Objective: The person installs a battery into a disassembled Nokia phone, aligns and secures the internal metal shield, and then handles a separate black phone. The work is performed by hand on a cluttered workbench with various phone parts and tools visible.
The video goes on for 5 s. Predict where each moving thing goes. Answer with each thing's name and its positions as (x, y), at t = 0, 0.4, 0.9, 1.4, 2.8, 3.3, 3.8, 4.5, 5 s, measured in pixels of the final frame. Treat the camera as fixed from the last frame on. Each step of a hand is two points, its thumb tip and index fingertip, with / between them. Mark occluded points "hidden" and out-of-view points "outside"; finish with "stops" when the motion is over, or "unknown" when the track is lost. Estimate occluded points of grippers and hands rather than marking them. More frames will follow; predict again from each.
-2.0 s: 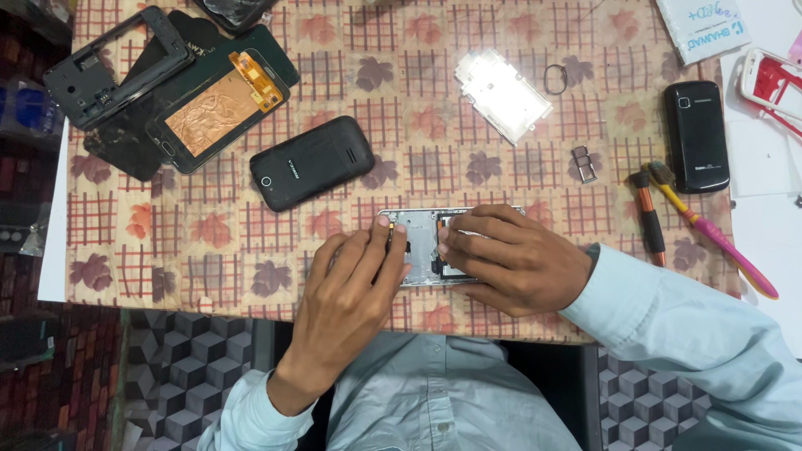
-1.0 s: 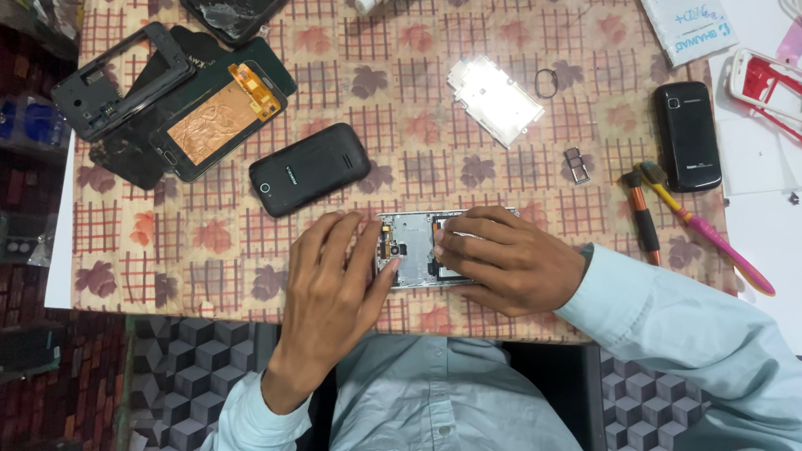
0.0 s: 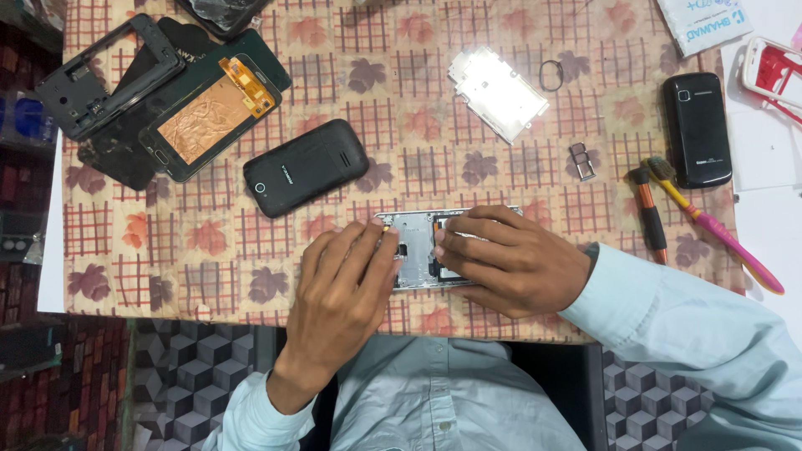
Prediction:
left hand: (392, 265)/(389, 233) (379, 272)/(396, 235) (357, 279)/(395, 229) (384, 270)/(388, 237) (410, 283)/(402, 237) (404, 280)/(399, 245) (400, 271)/(376, 232) (401, 273)/(390, 233) (416, 285)/(407, 238)

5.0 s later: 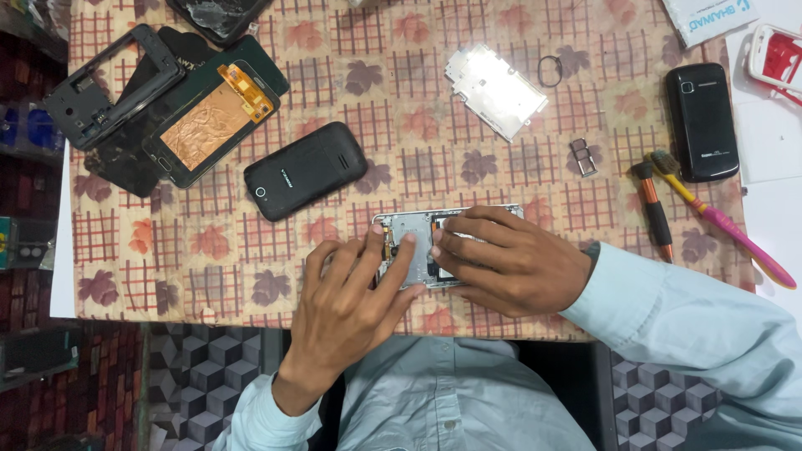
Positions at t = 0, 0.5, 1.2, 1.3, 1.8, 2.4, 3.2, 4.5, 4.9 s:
left hand: (418, 284)/(407, 238) (422, 287)/(397, 241) (424, 297)/(402, 246) (422, 297)/(405, 250) (421, 291)/(406, 249) (422, 292)/(405, 248) (420, 296)/(400, 235) (228, 178)/(193, 125) (255, 198)/(224, 148)
right hand: (455, 294)/(436, 257) (453, 293)/(435, 256) (461, 296)/(441, 255) (463, 295)/(441, 256) (527, 297)/(525, 265) (544, 291)/(544, 268) (525, 299)/(532, 275) (524, 294)/(528, 278) (529, 293)/(525, 277)

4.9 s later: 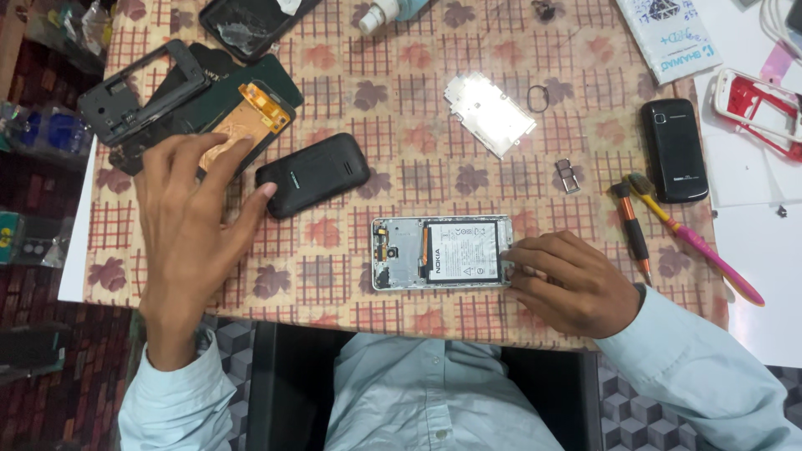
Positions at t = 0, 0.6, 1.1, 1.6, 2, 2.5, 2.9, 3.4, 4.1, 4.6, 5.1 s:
opened silver Nokia phone: (441, 253) (442, 251) (442, 250) (443, 250) (442, 251) (444, 251) (444, 252) (444, 248) (439, 226) (460, 184) (457, 176)
copper-backed phone display: (236, 133) (236, 133) (244, 149) (252, 156) (255, 148) (259, 154) stops
dark green glass panel: (229, 104) (229, 106) (233, 110) (234, 116) (206, 102) (233, 137) stops
left hand: (268, 191)/(245, 143) (199, 156)/(204, 111) (183, 168)/(217, 126) (195, 177)/(193, 110) (177, 154)/(149, 119) (221, 161)/(197, 129) (367, 271)/(355, 211) (391, 277)/(416, 241) (421, 243)/(419, 191) (444, 187)/(442, 162) (439, 185)/(436, 157)
right hand: (520, 297)/(515, 280) (516, 292)/(516, 279) (517, 292)/(514, 278) (516, 292)/(515, 279) (515, 291)/(516, 279) (516, 292)/(519, 280) (518, 294)/(519, 279) (520, 288)/(521, 275) (501, 219)/(492, 204) (483, 186)/(494, 163) (486, 190)/(493, 175)

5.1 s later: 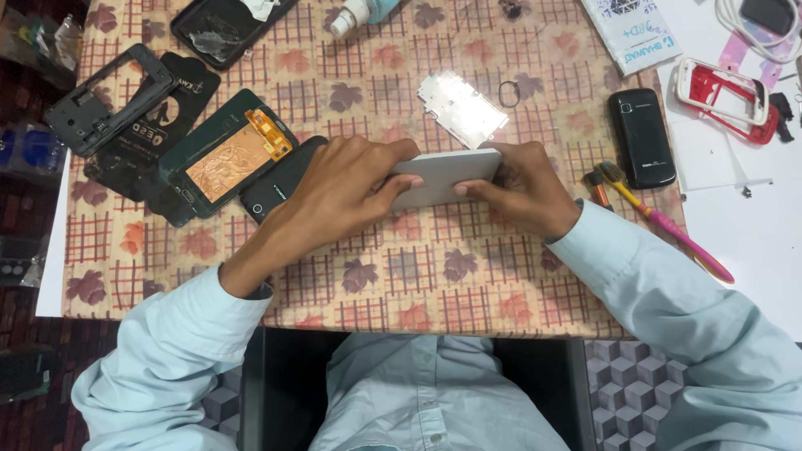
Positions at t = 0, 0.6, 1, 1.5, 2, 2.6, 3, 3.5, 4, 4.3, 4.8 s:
opened silver Nokia phone: (432, 178) (427, 182) (418, 179) (428, 196) (401, 228) (407, 229) (408, 232) (402, 245) (418, 191) (409, 149) (376, 98)
left hand: (414, 187)/(410, 160) (415, 189)/(409, 162) (404, 185)/(396, 155) (401, 201)/(403, 185) (388, 247)/(402, 232) (394, 250)/(400, 235) (398, 255)/(402, 243) (406, 267)/(409, 249) (402, 266)/(423, 241) (389, 267)/(399, 243) (398, 271)/(394, 248)
right hand: (462, 191)/(468, 176) (452, 193)/(460, 176) (463, 185)/(458, 166) (464, 203)/(475, 185) (446, 245)/(434, 223) (442, 277)/(425, 217) (443, 283)/(423, 228) (445, 301)/(423, 237) (449, 240)/(439, 187) (426, 195)/(429, 140) (382, 143)/(387, 84)

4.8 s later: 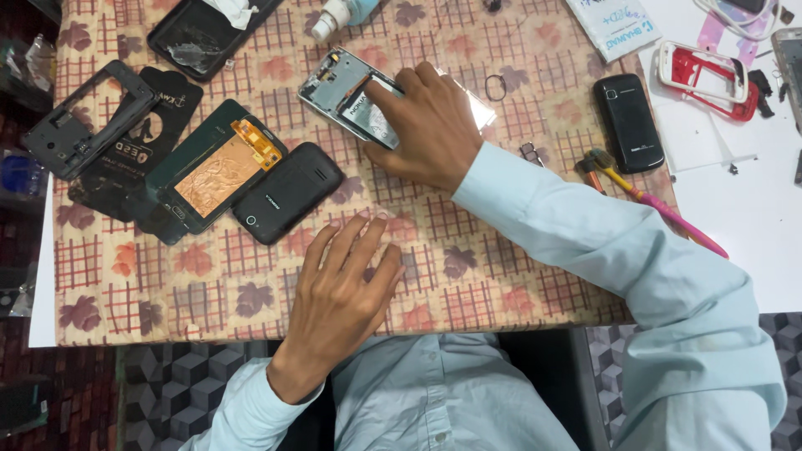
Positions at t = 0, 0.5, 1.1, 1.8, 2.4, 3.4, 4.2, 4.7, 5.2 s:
silver metal shield plate: (470, 108) (470, 108) (460, 110) (492, 86) (492, 86) (492, 86) (501, 59) (429, 71) (362, 107)
orange and black screwdriver: (594, 182) (594, 182) (594, 182) (594, 182) (596, 174) hidden hidden hidden (559, 186)
pink and yellow toothbrush: (657, 205) (657, 205) (652, 195) (647, 180) (639, 189) hidden hidden hidden (593, 221)
small dark phone component: (493, 4) (493, 4) (493, 4) (493, 4) (493, 4) (508, 44) hidden hidden (490, 54)
right hand: (371, 147)/(373, 88) (355, 135)/(363, 88) (457, 126)/(444, 73) (580, 163)/(602, 145) (604, 179)/(602, 137) (508, 52)/(499, 44) (503, 65)/(485, 27) (430, 52)/(426, 39) (351, 154)/(351, 127)

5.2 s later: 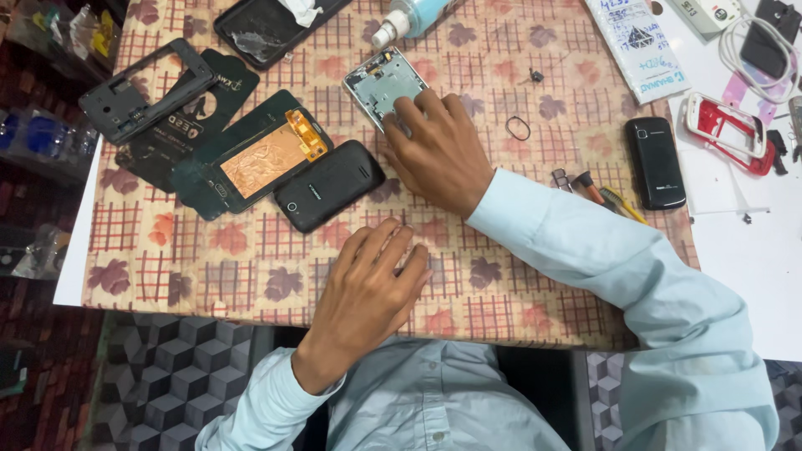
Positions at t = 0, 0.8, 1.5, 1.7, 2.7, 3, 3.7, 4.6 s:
opened silver Nokia phone: (403, 109) (403, 110) (401, 114) (402, 114) (478, 222) (474, 229) stops
silver metal shield plate: (409, 110) (406, 113) (408, 118) (409, 119) (485, 225) (480, 231) (479, 234) (473, 232)
left hand: (424, 276)/(417, 249) (424, 277)/(417, 251) (424, 276)/(418, 248) (424, 275)/(418, 248) (424, 273)/(425, 238) (429, 275)/(430, 231) (427, 273)/(425, 230) (439, 264)/(437, 230)
right hand: (390, 153)/(396, 127) (409, 151)/(408, 114) (409, 153)/(423, 74) (414, 150)/(420, 76) (498, 257)/(485, 168) (493, 269)/(478, 188) (489, 280)/(478, 231) (488, 282)/(477, 234)

